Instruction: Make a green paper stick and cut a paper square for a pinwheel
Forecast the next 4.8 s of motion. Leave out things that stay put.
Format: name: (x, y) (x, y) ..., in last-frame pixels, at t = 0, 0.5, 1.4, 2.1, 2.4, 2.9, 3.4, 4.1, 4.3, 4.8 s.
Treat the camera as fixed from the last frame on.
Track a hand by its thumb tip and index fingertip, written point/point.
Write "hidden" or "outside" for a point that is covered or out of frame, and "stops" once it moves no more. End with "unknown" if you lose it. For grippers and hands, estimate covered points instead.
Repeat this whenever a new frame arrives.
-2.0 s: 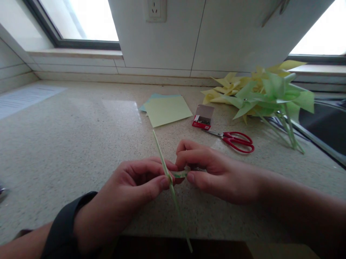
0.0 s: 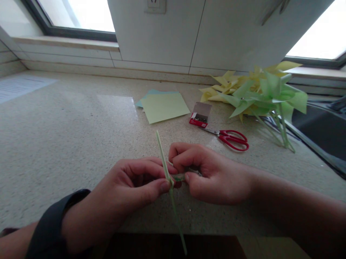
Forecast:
rolled green paper stick: (171, 189) (168, 187) (167, 186) (167, 186) (167, 186) (168, 186) (168, 186) (165, 182) (164, 181) (162, 163)
small roll of clear tape: (179, 177) (179, 175) (180, 174) (181, 176) (181, 177) (181, 176) (181, 177) (177, 168) (177, 161) (184, 132)
left hand: (174, 182)/(181, 184) (172, 179)/(177, 181) (171, 178)/(176, 177) (172, 180)/(175, 179) (173, 180)/(176, 180) (172, 179)/(177, 177) (173, 178)/(178, 181) (165, 172)/(172, 169) (166, 168)/(171, 162) (162, 155)/(162, 155)
right hand: (185, 182)/(191, 187) (190, 179)/(191, 188) (193, 180)/(192, 188) (194, 179)/(195, 191) (192, 184)/(195, 192) (194, 178)/(194, 190) (192, 182)/(193, 195) (190, 169)/(184, 180) (191, 165)/(186, 173) (183, 134)/(188, 147)

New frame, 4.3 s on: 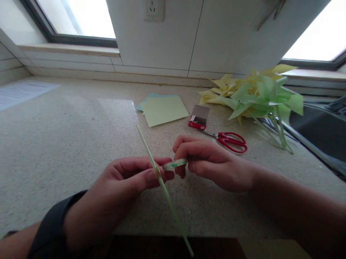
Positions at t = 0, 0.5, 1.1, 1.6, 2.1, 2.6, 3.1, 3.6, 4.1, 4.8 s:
rolled green paper stick: (162, 183) (161, 166) (147, 169) (162, 209) (164, 201) (161, 167) (156, 160) (161, 172) (161, 174) (154, 157)
small roll of clear tape: (175, 164) (182, 135) (187, 137) (183, 174) (186, 165) (179, 151) (172, 154) (175, 172) (175, 174) (168, 158)
left hand: (164, 171)/(169, 165) (160, 158)/(161, 158) (167, 169)/(172, 166) (181, 191)/(174, 194) (179, 184)/(173, 194) (168, 165)/(167, 175) (164, 163)/(164, 169) (168, 172)/(166, 180) (170, 174)/(167, 182) (161, 162)/(161, 167)
right hand: (189, 167)/(184, 175) (180, 138)/(185, 150) (177, 167)/(185, 148) (186, 183)/(186, 180) (187, 169)/(181, 169) (182, 160)/(187, 146) (171, 160)/(175, 141) (179, 156)/(176, 156) (183, 163)/(184, 165) (169, 161)/(174, 160)

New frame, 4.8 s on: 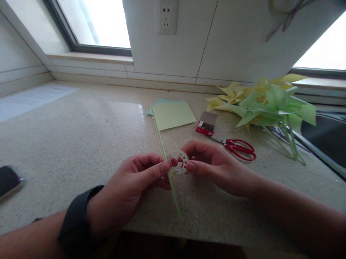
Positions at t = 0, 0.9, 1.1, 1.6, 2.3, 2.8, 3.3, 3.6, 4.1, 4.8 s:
small roll of clear tape: (179, 162) (178, 168) (176, 170) (178, 172) (180, 174) (178, 173) (178, 173) (177, 173) hidden hidden
left hand: (173, 165)/(173, 170) (174, 162)/(171, 168) (175, 162)/(170, 169) (175, 164)/(169, 174) (179, 167)/(176, 176) (179, 168)/(183, 178) (179, 171)/(183, 177) (178, 168)/(180, 172) (175, 168)/(178, 168) (176, 167)/(181, 165)
right hand: (181, 164)/(184, 164) (189, 176)/(180, 174) (186, 178)/(179, 178) (184, 178)/(178, 179) (185, 178)/(187, 184) (184, 180)/(184, 184) (185, 179)/(184, 184) (186, 180)/(184, 184) (186, 178)/(177, 175) (187, 178)/(176, 174)

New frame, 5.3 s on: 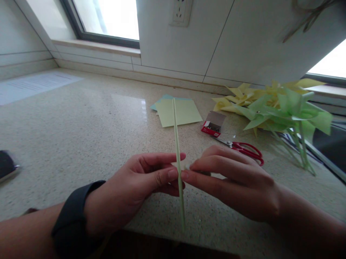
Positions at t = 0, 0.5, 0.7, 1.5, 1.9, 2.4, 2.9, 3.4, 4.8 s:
rolled green paper stick: (179, 164) (182, 162) (183, 162) (179, 159) (177, 154) (176, 155) (179, 156) (182, 160) (175, 157)
left hand: (183, 171)/(186, 163) (183, 171)/(182, 169) (185, 181)/(184, 169) (186, 177)/(188, 169) (186, 176)/(188, 170) (183, 171)/(187, 161) (181, 167)/(179, 157) (186, 172)/(183, 171) (183, 166)/(184, 169)
right hand: (200, 184)/(183, 179) (202, 186)/(183, 178) (200, 184)/(183, 177) (197, 180)/(181, 172) (197, 180)/(182, 171) (197, 177)/(183, 169) (194, 174)/(184, 169) (199, 178)/(185, 173) (191, 175)/(183, 174)

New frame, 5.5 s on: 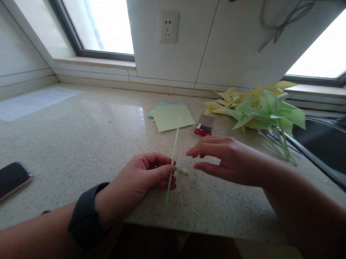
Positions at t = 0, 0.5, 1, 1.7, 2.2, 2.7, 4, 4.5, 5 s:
rolled green paper stick: (173, 163) (174, 170) (174, 169) (176, 170) (178, 172) (180, 171) (176, 172) (169, 168) (169, 162)
small roll of clear tape: (181, 170) (182, 174) (179, 182) (183, 184) (187, 183) (186, 187) (188, 192) stops
red-handled scissors: hidden hidden (244, 150) (219, 171) (216, 169) (217, 171) (224, 158) (220, 151) (225, 156)
left hand: (179, 167)/(176, 167) (179, 171)/(176, 170) (178, 171)/(176, 168) (179, 173)/(177, 170) (181, 175)/(179, 171) (182, 176)/(181, 172) (180, 175)/(180, 174) (175, 178)/(172, 176) (179, 173)/(174, 171)

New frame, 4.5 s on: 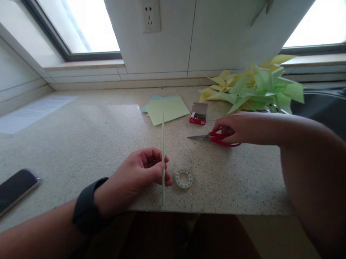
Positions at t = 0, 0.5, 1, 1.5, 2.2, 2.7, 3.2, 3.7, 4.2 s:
rolled green paper stick: (163, 158) (161, 152) (150, 138) (149, 138) (145, 146) (173, 121) (169, 130) stops
small roll of clear tape: (184, 179) (184, 179) (184, 179) (184, 179) (184, 179) (184, 179) (186, 178) (183, 164) (204, 126)
left hand: (169, 166)/(166, 165) (170, 160)/(167, 159) (165, 150)/(165, 150) (169, 152)/(170, 153) (167, 152)/(167, 153) (176, 168)/(181, 161) (181, 194)/(194, 185) (176, 187)/(191, 172) (174, 185)/(184, 169)
right hand: (224, 138)/(219, 136) (210, 139)/(207, 137) (170, 163)/(177, 169) (167, 164)/(181, 166) (171, 166)/(177, 163) (192, 126)/(192, 127) (188, 127)/(189, 128) (189, 173)/(177, 151) (205, 132)/(199, 122)

